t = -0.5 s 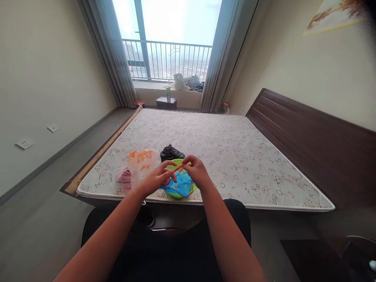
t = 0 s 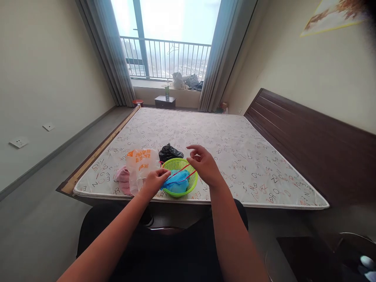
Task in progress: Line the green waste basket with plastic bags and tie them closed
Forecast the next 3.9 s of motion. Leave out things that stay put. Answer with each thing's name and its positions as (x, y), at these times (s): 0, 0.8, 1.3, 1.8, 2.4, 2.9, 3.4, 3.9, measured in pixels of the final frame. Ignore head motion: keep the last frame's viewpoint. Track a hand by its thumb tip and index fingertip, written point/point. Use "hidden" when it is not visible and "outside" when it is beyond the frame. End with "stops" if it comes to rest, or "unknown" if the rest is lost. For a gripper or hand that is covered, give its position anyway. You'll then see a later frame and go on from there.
blue drawstring plastic bag: (177, 182) (183, 184) (177, 185) (176, 185) (173, 187) (176, 192) (177, 181) (182, 182)
left hand: (171, 172)/(172, 175) (183, 182)/(183, 190) (173, 172)/(175, 172) (171, 174)/(172, 175) (170, 177)/(173, 177) (174, 186)/(179, 184) (161, 182)/(162, 179) (174, 178)/(175, 181)
right hand: (187, 158)/(186, 149) (182, 169)/(174, 164) (181, 174)/(182, 174) (176, 180)/(176, 180) (174, 175)/(172, 176) (174, 172)/(169, 176) (198, 166)/(196, 169) (193, 173)/(189, 168)

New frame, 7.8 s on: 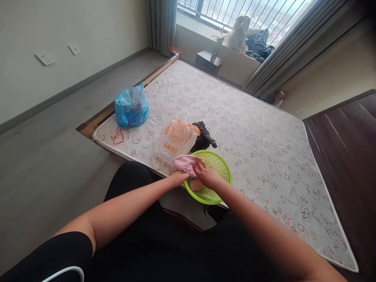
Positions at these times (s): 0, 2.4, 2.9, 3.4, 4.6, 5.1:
green waste basket: (210, 178) (215, 183) (227, 177) stops
pink cloth: (187, 164) (209, 179) (165, 135) (150, 137) (154, 136) (154, 136)
white plastic bag with orange print: (174, 143) (174, 143) (174, 143) (176, 144) (215, 181) (221, 190)
left hand: (189, 175)/(193, 166) (196, 173)/(193, 159) (162, 132)/(158, 125) (159, 151)/(151, 134) (218, 174)/(215, 170) unknown
right hand: (198, 177)/(195, 170) (213, 165)/(201, 164) (189, 172)/(188, 163) (171, 172)/(173, 164) (233, 209)/(223, 192) (243, 199)/(241, 192)

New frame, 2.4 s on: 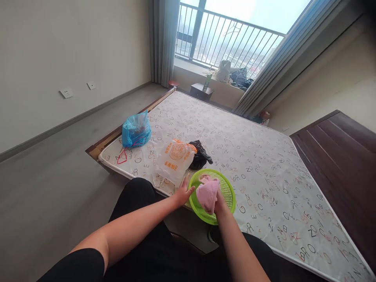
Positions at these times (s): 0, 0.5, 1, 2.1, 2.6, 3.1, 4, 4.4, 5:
green waste basket: (214, 197) (223, 190) stops
pink cloth: (208, 193) (166, 153) (153, 156) (157, 155) stops
white plastic bag with orange print: (173, 163) (173, 163) (176, 161) (212, 194) (218, 204) (213, 192) (204, 196) (208, 193) (205, 192)
left hand: (196, 188)/(193, 175) (165, 151)/(162, 146) (162, 168)/(154, 153) (216, 188)/(213, 185) unknown
right hand: (210, 179)/(200, 180) (189, 185)/(188, 178) (172, 189)/(174, 181) (231, 221)/(222, 205) (243, 214)/(240, 206) (263, 206)/(264, 206) (233, 222)/(232, 223) (242, 206)/(243, 191) (236, 184)/(233, 185)

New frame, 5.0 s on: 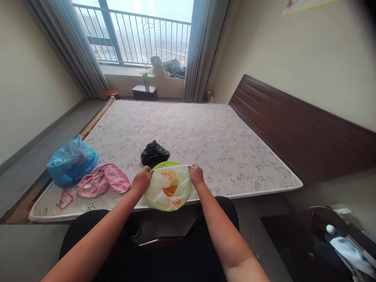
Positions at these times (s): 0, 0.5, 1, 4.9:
green waste basket: (169, 186) (165, 191) (167, 183) (179, 177)
white plastic bag with orange print: (169, 187) (165, 191) (164, 185) (162, 183)
crumpled black plastic bag: (154, 154) (154, 154) (154, 154) (168, 185)
left hand: (152, 170)/(151, 173) (154, 176)/(151, 177) (172, 188)/(171, 182) (162, 187)/(165, 180)
right hand: (189, 167)/(188, 168) (180, 173)/(180, 176) (182, 181)/(183, 170) (184, 170)/(180, 172)

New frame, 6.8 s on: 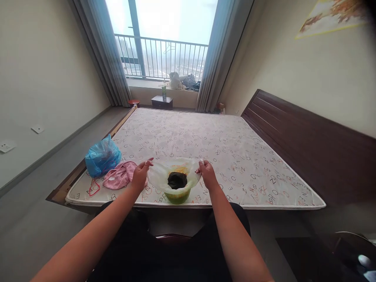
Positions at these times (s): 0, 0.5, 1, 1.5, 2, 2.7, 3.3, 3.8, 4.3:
white plastic bag with orange print: (175, 175) (179, 181) (179, 187) (178, 196) (182, 192) (180, 194) (181, 191) (174, 192) (172, 193)
crumpled black plastic bag: (177, 180) (179, 186) (179, 189) (178, 193) (183, 195) (179, 198) (180, 196) hidden hidden
left hand: (151, 162)/(153, 166) (154, 157)/(155, 151) (157, 160)/(160, 161) (174, 169)/(174, 183) (183, 183)/(185, 179) (187, 187)/(185, 189) (182, 180)/(181, 181) (178, 177)/(175, 180) (178, 182)/(177, 183)
right hand: (201, 160)/(202, 166) (205, 158)/(205, 162) (200, 164)/(201, 170) (175, 175)/(173, 176) (187, 166)/(187, 169) (179, 165)/(178, 173) (188, 169)/(188, 173) (176, 184)/(177, 181) (175, 189)/(173, 194)

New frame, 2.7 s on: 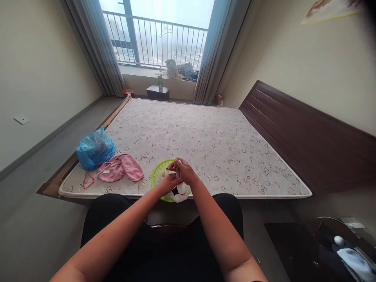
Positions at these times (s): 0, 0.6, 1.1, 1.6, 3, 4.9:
green waste basket: (169, 179) (169, 179) (169, 179) (169, 179) (169, 179) (183, 178)
white plastic bag with orange print: (176, 187) (177, 184) (170, 185) (168, 186) (175, 188) (170, 141)
left hand: (183, 180)/(181, 182) (178, 173)/(177, 174) (174, 171)/(172, 173) (174, 175)/(173, 176) (174, 180)/(177, 178) (135, 139)/(139, 148)
right hand: (175, 159)/(175, 166) (184, 162)/(185, 166) (172, 177)/(173, 175) (171, 182)/(169, 186) (172, 171)/(173, 173) (194, 179)/(192, 174)

